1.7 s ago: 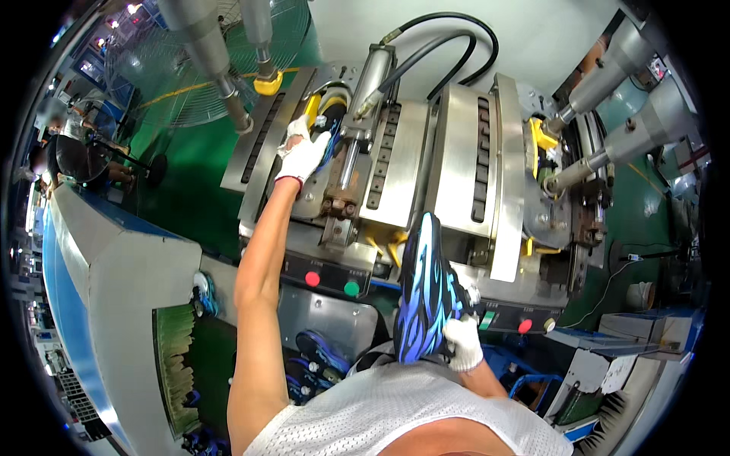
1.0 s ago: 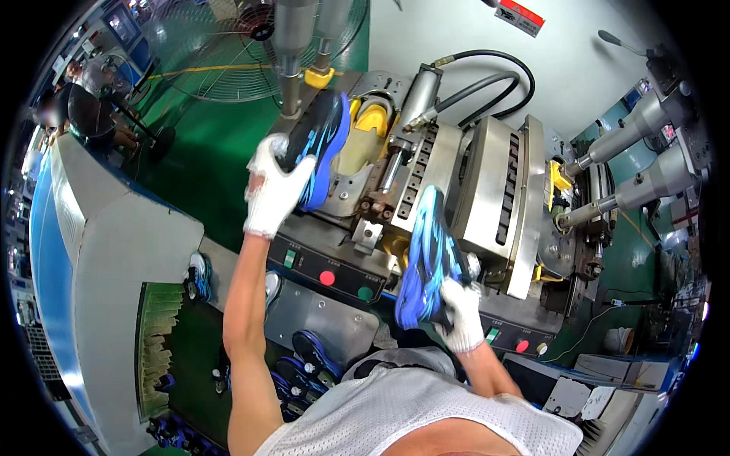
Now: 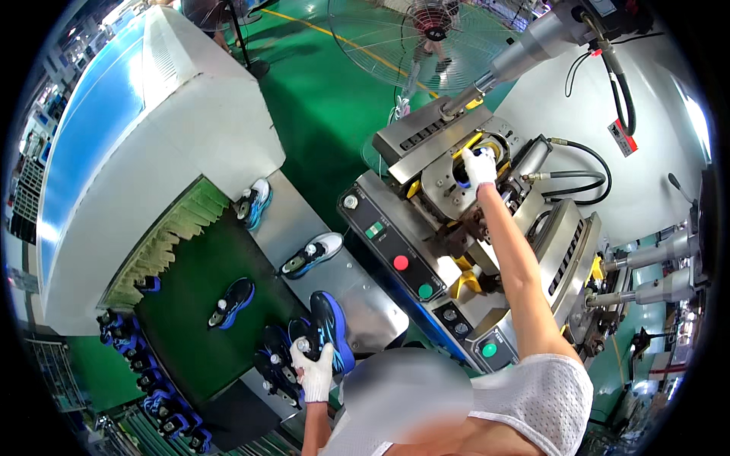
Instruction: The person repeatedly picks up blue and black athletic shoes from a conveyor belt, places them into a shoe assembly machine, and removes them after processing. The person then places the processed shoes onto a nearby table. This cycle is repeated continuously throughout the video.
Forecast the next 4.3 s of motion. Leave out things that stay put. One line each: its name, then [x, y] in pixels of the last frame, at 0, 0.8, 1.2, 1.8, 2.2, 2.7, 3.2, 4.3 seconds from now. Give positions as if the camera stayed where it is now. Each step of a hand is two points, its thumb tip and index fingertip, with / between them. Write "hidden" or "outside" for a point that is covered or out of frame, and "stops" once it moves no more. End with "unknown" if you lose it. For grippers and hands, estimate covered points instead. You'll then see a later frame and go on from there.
black and blue athletic shoe: [330, 331] [340, 372] [287, 395] [255, 381] [274, 389] [280, 383] stops
black and blue athletic shoe: [341, 327] [341, 327] [341, 327] [354, 326] [353, 327] [359, 330] [353, 330] [353, 330]
black and blue athletic shoe: [147, 284] [147, 284] [147, 284] [147, 284] [147, 284] [147, 284] [147, 284] [229, 310]
left hand: [329, 347]/[303, 339] [333, 374]/[309, 368] [280, 394]/[261, 393] [262, 385]/[243, 386] [299, 388]/[273, 386] [307, 376]/[285, 373] [192, 328]/[178, 326] [240, 314]/[234, 310]
right hand: [466, 149]/[481, 149] [393, 333]/[404, 301] [401, 356]/[410, 330] [363, 337]/[383, 310] [369, 336]/[384, 309] [376, 330]/[390, 309] [439, 366]/[452, 343] [330, 372]/[342, 336]

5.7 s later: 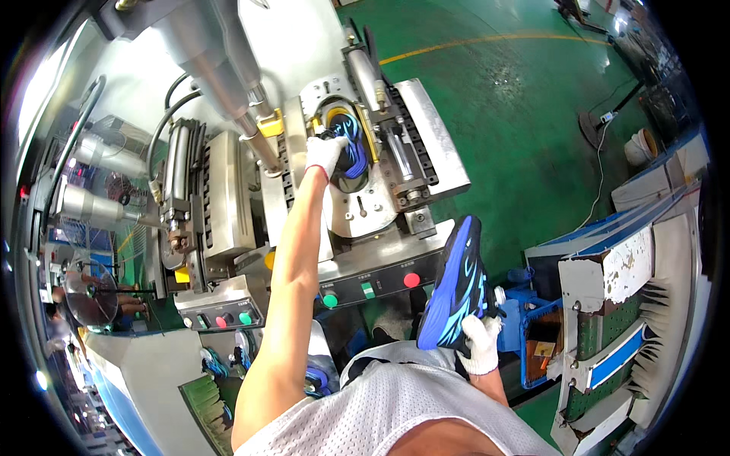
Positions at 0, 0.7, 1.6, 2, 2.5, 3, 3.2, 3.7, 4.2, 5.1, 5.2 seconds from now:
black and blue athletic shoe: [297, 382] [297, 382] [297, 382] [311, 364] [348, 344] [598, 331] [623, 302] [631, 315] hidden hidden hidden
black and blue athletic shoe: [347, 144] [322, 373] [331, 340] [332, 334] [383, 348] [589, 378] [601, 365] [620, 379] hidden hidden hidden
black and blue athletic shoe: [456, 285] [356, 139] [342, 160] hidden hidden hidden hidden hidden hidden hidden hidden
black and blue athletic shoe: [282, 416] [282, 416] [282, 416] [282, 416] [282, 416] [282, 416] [282, 416] [282, 416] [282, 416] [300, 391] [295, 373]
left hand: [346, 139]/[334, 143] [324, 389]/[309, 378] [340, 365]/[322, 368] [351, 344]/[329, 350] [357, 354]/[343, 336] [560, 313]/[571, 285] [602, 298]/[613, 269] [510, 342]/[509, 332] [270, 405]/[268, 405] [288, 407]/[271, 389] [271, 383]/[252, 367]
right hand: [460, 323]/[466, 303] [354, 142]/[368, 136] [370, 307]/[345, 281] [353, 335]/[360, 306] [389, 356]/[411, 339] [572, 379]/[582, 383] [592, 358]/[603, 370] [580, 323]/[595, 308] [407, 327]/[403, 309] [281, 383]/[281, 388] [287, 373]/[286, 369]

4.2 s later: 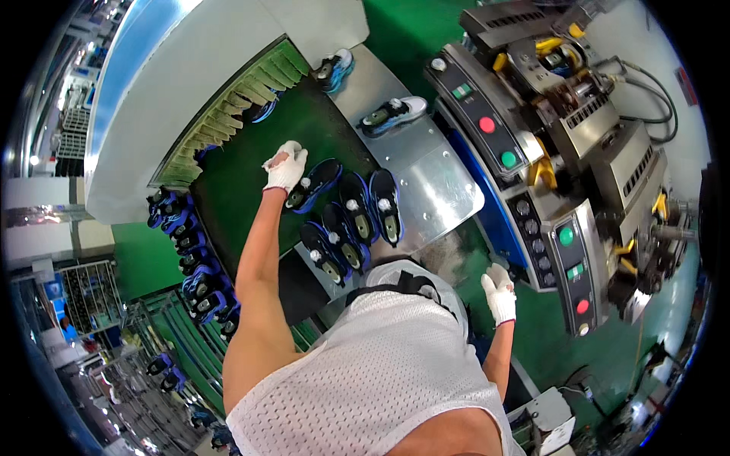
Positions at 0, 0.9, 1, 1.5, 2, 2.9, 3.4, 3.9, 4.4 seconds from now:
black and blue athletic shoe: [555, 59] [555, 59] [555, 59] [536, 57] [539, 41] [394, 203] [416, 189] [425, 195] [425, 195]
black and blue athletic shoe: [314, 185] [393, 195] [420, 183] [538, 218] [543, 194] [540, 73] [564, 64] [566, 65] hidden
left hand: [303, 152]/[297, 148] [380, 195]/[389, 161] [414, 163]/[418, 129] [531, 60]/[522, 39] [534, 36]/[519, 12] [405, 225]/[384, 213] [435, 204]/[411, 193] [351, 184]/[342, 176] [214, 156]/[204, 155]
right hand: [485, 278]/[494, 266] [433, 181]/[404, 175] [445, 183]/[431, 175] [540, 253]/[543, 228] [544, 218]/[544, 203] [532, 61]/[537, 67] [545, 67]/[565, 51] [488, 190]/[504, 158] [465, 228]/[482, 200]

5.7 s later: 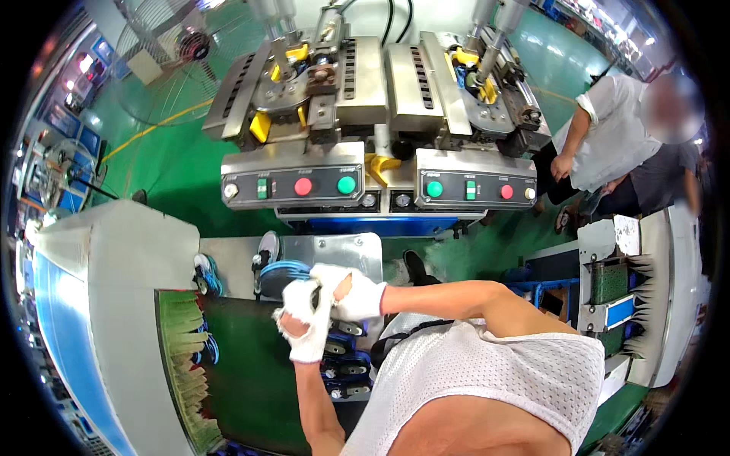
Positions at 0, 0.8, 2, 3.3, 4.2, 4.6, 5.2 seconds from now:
black and blue athletic shoe: [291, 282] [434, 113] [355, 265] [389, 270] [368, 271] [374, 227] [516, 153]
left hand: [323, 293]/[317, 286] [411, 160]/[389, 129] [350, 285]/[349, 287] [374, 283]/[367, 276] [345, 288]/[349, 276] [356, 239]/[353, 235] [454, 97]/[434, 84]
right hand: [329, 308]/[314, 276] [440, 167]/[425, 150] [390, 283]/[363, 251] [415, 272]/[394, 261] [388, 279]/[377, 256] [397, 240]/[391, 224] [519, 179]/[522, 187]

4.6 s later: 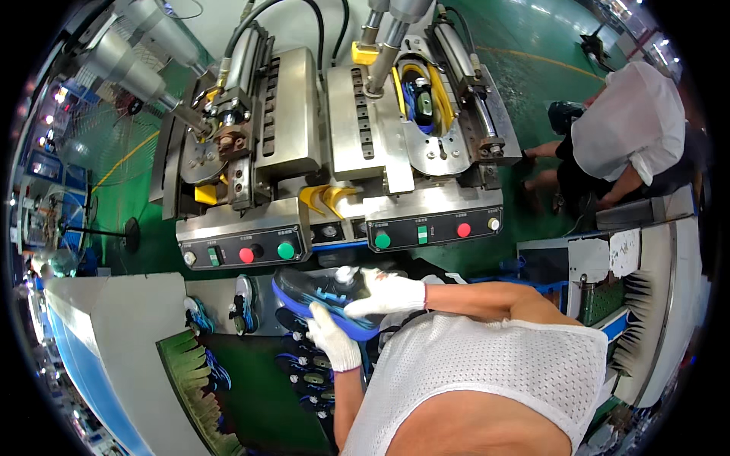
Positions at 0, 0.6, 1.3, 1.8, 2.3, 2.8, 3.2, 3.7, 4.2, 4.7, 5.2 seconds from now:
black and blue athletic shoe: [315, 332] [315, 332] [315, 332] [315, 332] [315, 332] [322, 317] [317, 313] [441, 293] [611, 285] [615, 292] hidden
black and blue athletic shoe: [419, 99] [431, 97] [414, 148] [347, 318] [323, 302] [319, 305] [324, 295] [474, 296] [596, 349] [612, 345] hidden
black and blue athletic shoe: [326, 300] [490, 199] [465, 128] [446, 99] [456, 85] stops
left hand: [313, 305]/[315, 292] [424, 109]/[399, 93] [385, 184]/[363, 153] [355, 324]/[332, 327] [351, 286]/[327, 300] [353, 311]/[332, 317] [334, 318]/[319, 328] [424, 319]/[406, 292] [586, 293]/[598, 266] [517, 311]/[519, 303] [281, 350]/[275, 350]
right hand: [349, 314]/[352, 277] [497, 226]/[500, 233] [477, 133]/[475, 130] [426, 96]/[438, 98] [398, 219]/[386, 183] [354, 313]/[342, 282] [333, 305]/[351, 293] [469, 309]/[463, 312] [584, 349]/[586, 363] [583, 303]/[595, 295] [427, 294]/[424, 277]

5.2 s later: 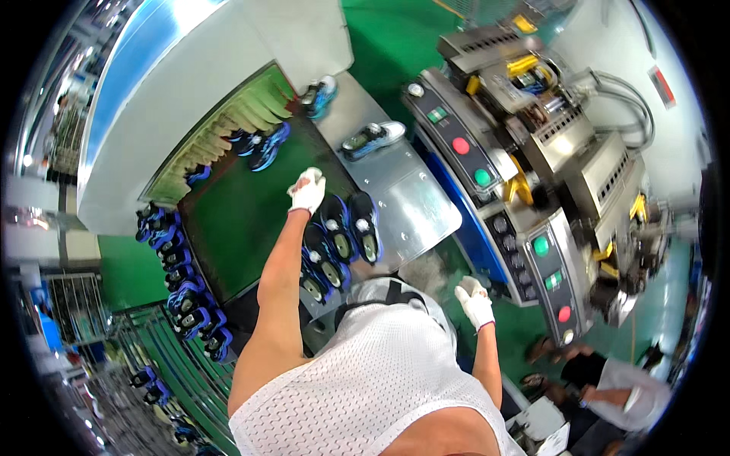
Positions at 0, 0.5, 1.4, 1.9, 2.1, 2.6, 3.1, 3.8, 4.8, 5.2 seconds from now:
black and blue athletic shoe: [532, 79] [532, 79] [532, 79] [514, 72] [506, 79] [491, 49] [375, 193] [383, 210] [375, 195] [375, 195]
black and blue athletic shoe: [269, 146] [269, 143] [413, 154] [528, 179] [556, 188] [542, 80] [519, 97] [532, 85] hidden hidden
left hand: [322, 182]/[318, 176] [284, 156]/[267, 147] [393, 177]/[415, 156] [514, 77]/[511, 56] [505, 87]/[504, 70] [470, 57]/[467, 31] [373, 209]/[361, 194] [398, 226]/[379, 215] [205, 177]/[200, 180] [196, 190]/[193, 189]
right hand: [458, 289]/[465, 279] [479, 308]/[486, 301] [392, 195]/[397, 166] [507, 231]/[495, 215] [537, 243]/[531, 214] [536, 103]/[533, 102] [517, 92]/[520, 96] [522, 67]/[529, 71] [496, 289]/[515, 265] [437, 263]/[455, 246]

